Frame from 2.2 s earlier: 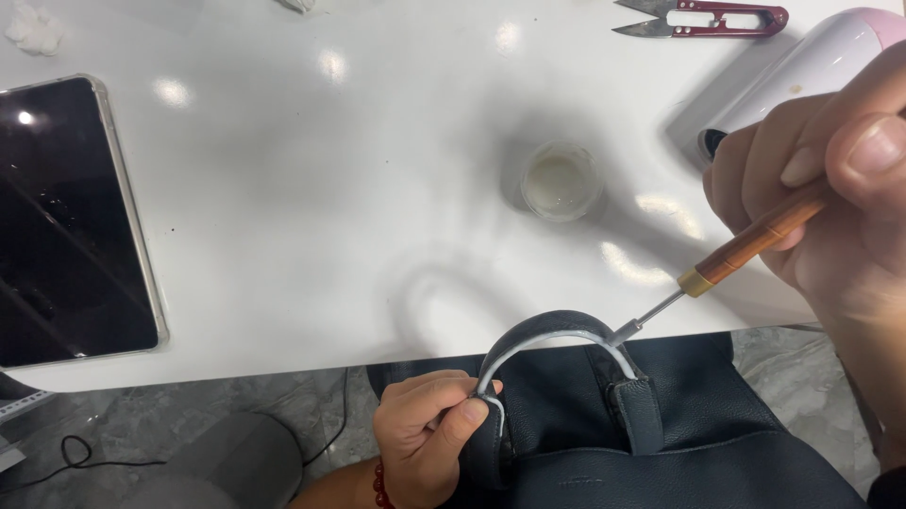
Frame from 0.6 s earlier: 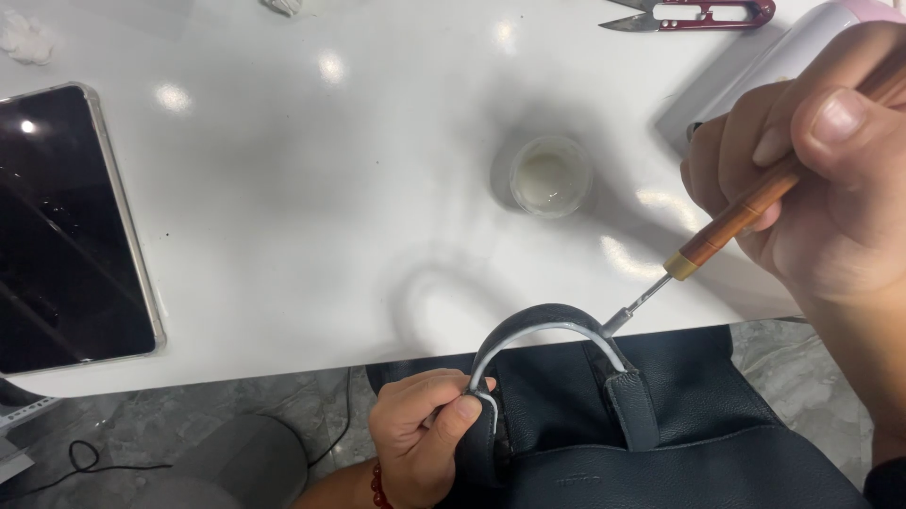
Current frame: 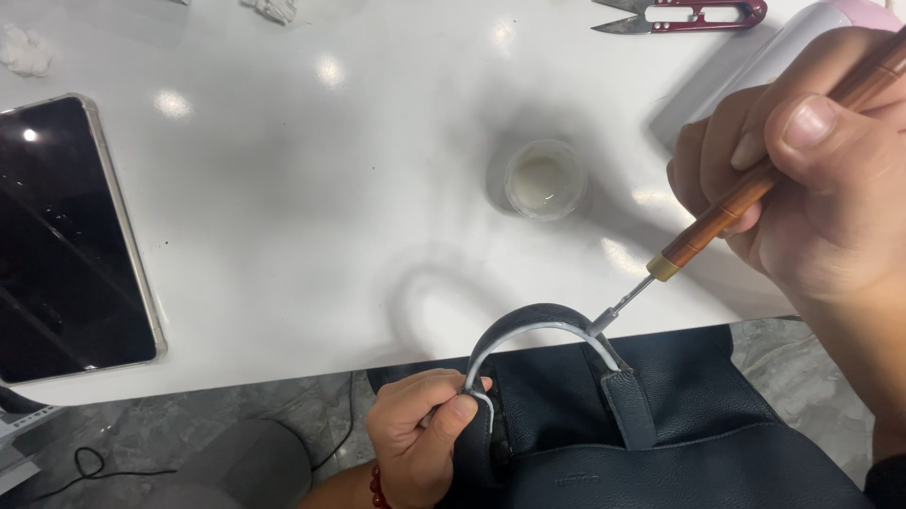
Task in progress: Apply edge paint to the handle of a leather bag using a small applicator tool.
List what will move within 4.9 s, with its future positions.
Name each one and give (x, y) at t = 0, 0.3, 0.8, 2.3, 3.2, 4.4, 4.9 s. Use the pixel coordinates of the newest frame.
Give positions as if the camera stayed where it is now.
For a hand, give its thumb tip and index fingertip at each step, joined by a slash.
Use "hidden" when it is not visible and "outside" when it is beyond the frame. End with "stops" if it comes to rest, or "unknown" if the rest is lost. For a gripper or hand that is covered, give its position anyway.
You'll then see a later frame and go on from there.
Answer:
wooden-handled edge paint applicator: (725, 215) (731, 215) (724, 220) (766, 253) (750, 245) (755, 263) (750, 248)
dark navy leather bag: (589, 428) (591, 427) (591, 432) (584, 431) (572, 435) (564, 432) (562, 432)
right hand: (796, 110)/(770, 163) (796, 114)/(775, 157) (798, 114)/(768, 157) (880, 200)/(809, 203) (849, 176)/(787, 196) (854, 190)/(792, 209) (840, 167)/(784, 192)

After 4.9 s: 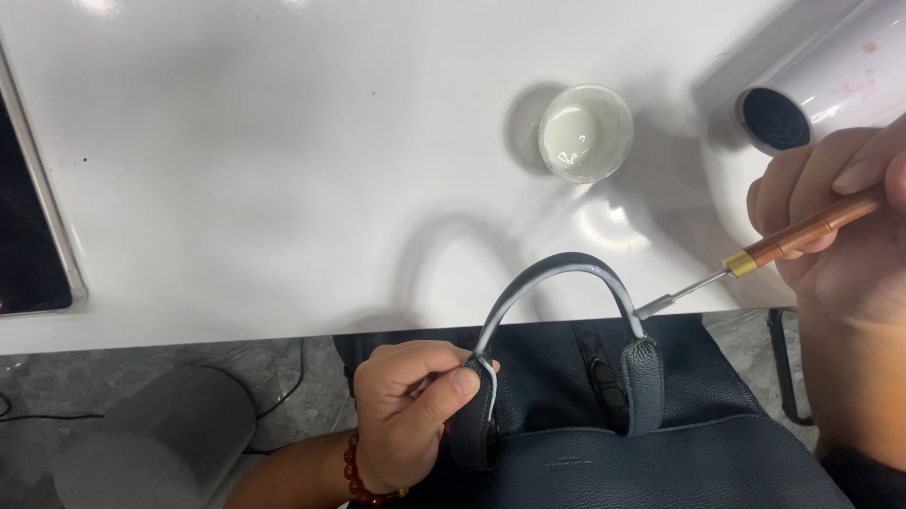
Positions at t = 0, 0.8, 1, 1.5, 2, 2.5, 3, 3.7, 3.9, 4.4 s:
wooden-handled edge paint applicator: (790, 240) (787, 230) (786, 222) (809, 204) (802, 202) (784, 197) (787, 211) (782, 206) (778, 204) (751, 198)
left hand: (471, 369)/(487, 373) (470, 370)/(485, 368) (468, 370)/(486, 367) (462, 368)/(480, 366) (467, 376)/(482, 373) (473, 385)/(488, 386) (471, 390)/(488, 391) stops
right hand: outside/(841, 184) (895, 133)/(831, 175) (882, 133)/(828, 165) (898, 122)/(842, 176) (905, 104)/(839, 162) (903, 95)/(830, 126) (845, 179)/(829, 134) (878, 114)/(819, 131) (880, 114)/(824, 131) (819, 70)/(783, 134)

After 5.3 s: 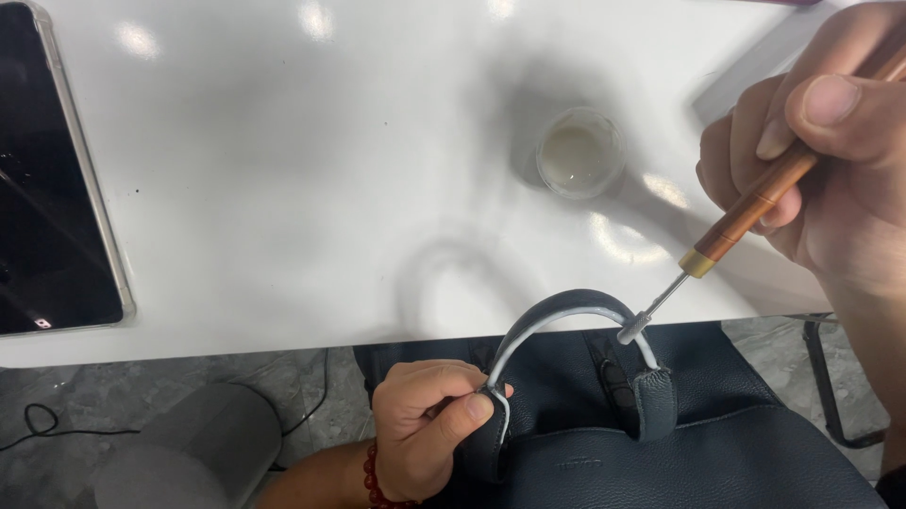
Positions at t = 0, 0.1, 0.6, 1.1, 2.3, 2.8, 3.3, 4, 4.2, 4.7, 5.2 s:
wooden-handled edge paint applicator: (753, 205) (749, 202) (732, 187) (788, 207) (763, 192) (745, 183) (765, 192) (771, 196) (764, 194) (773, 189) (775, 189)
right hand: (806, 84)/(782, 143) (808, 79)/(784, 141) (790, 67)/(775, 139) (880, 78)/(820, 129) (854, 58)/(800, 124) (824, 49)/(778, 107) (856, 70)/(800, 116) (850, 61)/(802, 118) (847, 57)/(802, 119) (845, 45)/(802, 114) (841, 50)/(804, 109)

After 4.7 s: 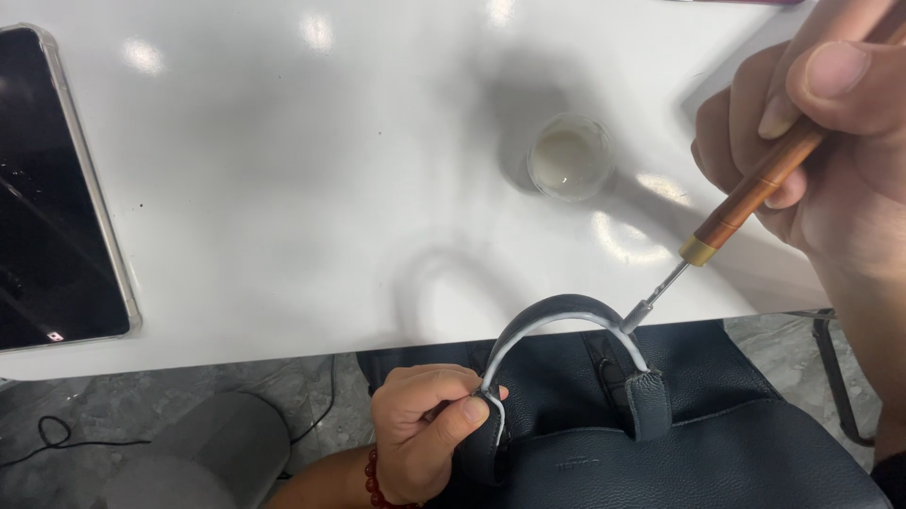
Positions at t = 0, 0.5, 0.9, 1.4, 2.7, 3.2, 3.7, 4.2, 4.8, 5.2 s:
wooden-handled edge paint applicator: (753, 192) (754, 193) (736, 183) (739, 187) (759, 185) (780, 188) (774, 190) (774, 191) (789, 195) (893, 292)
dark navy leather bag: (590, 423) (593, 423) (594, 423) (591, 427) (597, 421) (602, 419) (602, 421) (601, 420) (602, 422) (611, 434)
left hand: (482, 400)/(495, 397) (484, 398)/(494, 400) (485, 401)/(495, 402) (487, 402)/(500, 403) (483, 401)/(495, 405) (484, 399)/(494, 406) (482, 401)/(493, 405) (481, 400)/(494, 404) (481, 401)/(495, 398) (464, 413)/(484, 402)
right hand: (817, 50)/(779, 119) (812, 55)/(780, 114) (805, 52)/(777, 129) (808, 49)/(767, 123) (826, 57)/(802, 125) (841, 59)/(820, 130) (841, 62)/(812, 134) (831, 63)/(806, 129) (859, 64)/(820, 131) outside

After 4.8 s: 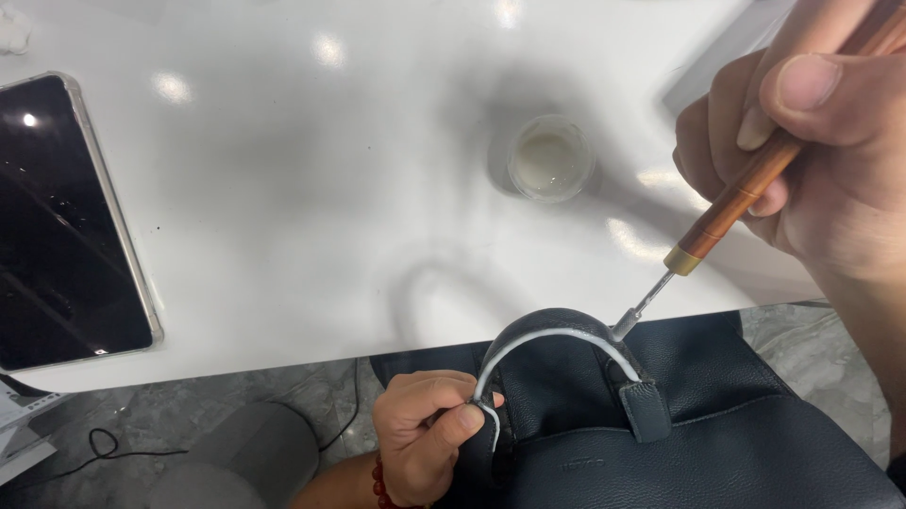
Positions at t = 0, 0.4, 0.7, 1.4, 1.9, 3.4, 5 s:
wooden-handled edge paint applicator: (739, 198) (869, 283) (865, 341) (837, 464) (819, 490) (814, 489) (868, 363)
dark navy leather bag: (595, 424) (605, 436) (601, 442) (576, 453) (570, 453) (575, 448) (548, 454)
left hand: (476, 408)/(492, 404) (460, 420)/(481, 408) (469, 437)/(486, 421) (478, 458)/(483, 445) (474, 463)/(479, 447) (470, 466)/(476, 449) (492, 419)/(486, 438)
right hand: (787, 69)/(764, 133) outside outside (850, 445)/(885, 446) (829, 471)/(878, 472) (838, 474)/(884, 461) outside/(883, 390)

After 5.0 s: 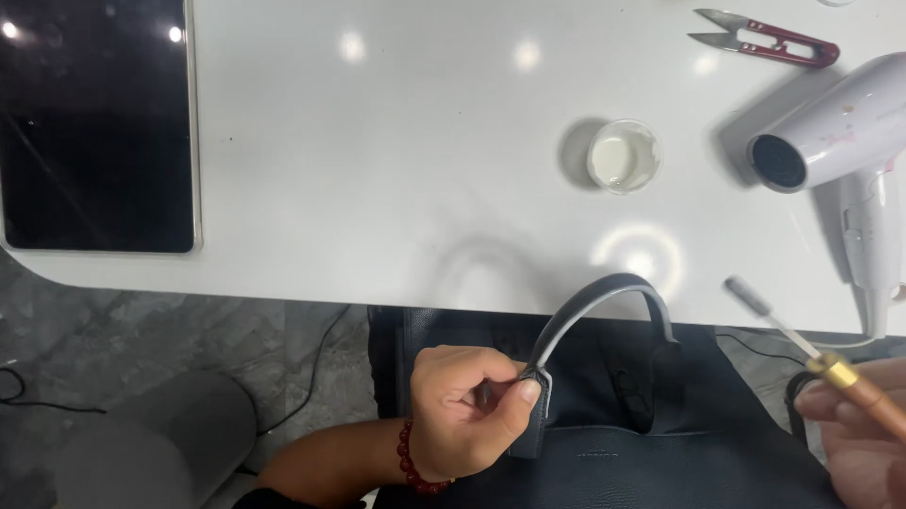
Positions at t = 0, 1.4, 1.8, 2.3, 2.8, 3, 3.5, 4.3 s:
wooden-handled edge paint applicator: (852, 386) (711, 422) (703, 423) (755, 424) (727, 424) (716, 431) (701, 436) (704, 451)
dark navy leather bag: (587, 420) (568, 411) (567, 412) (575, 411) (583, 411) (581, 411) stops
right hand: (893, 427)/(860, 410) (731, 469)/(723, 436) (723, 470)/(725, 440) (763, 462)/(781, 437) (745, 478)/(748, 447) (742, 473)/(749, 455) (721, 471)/(728, 454) (718, 487)/(733, 472)

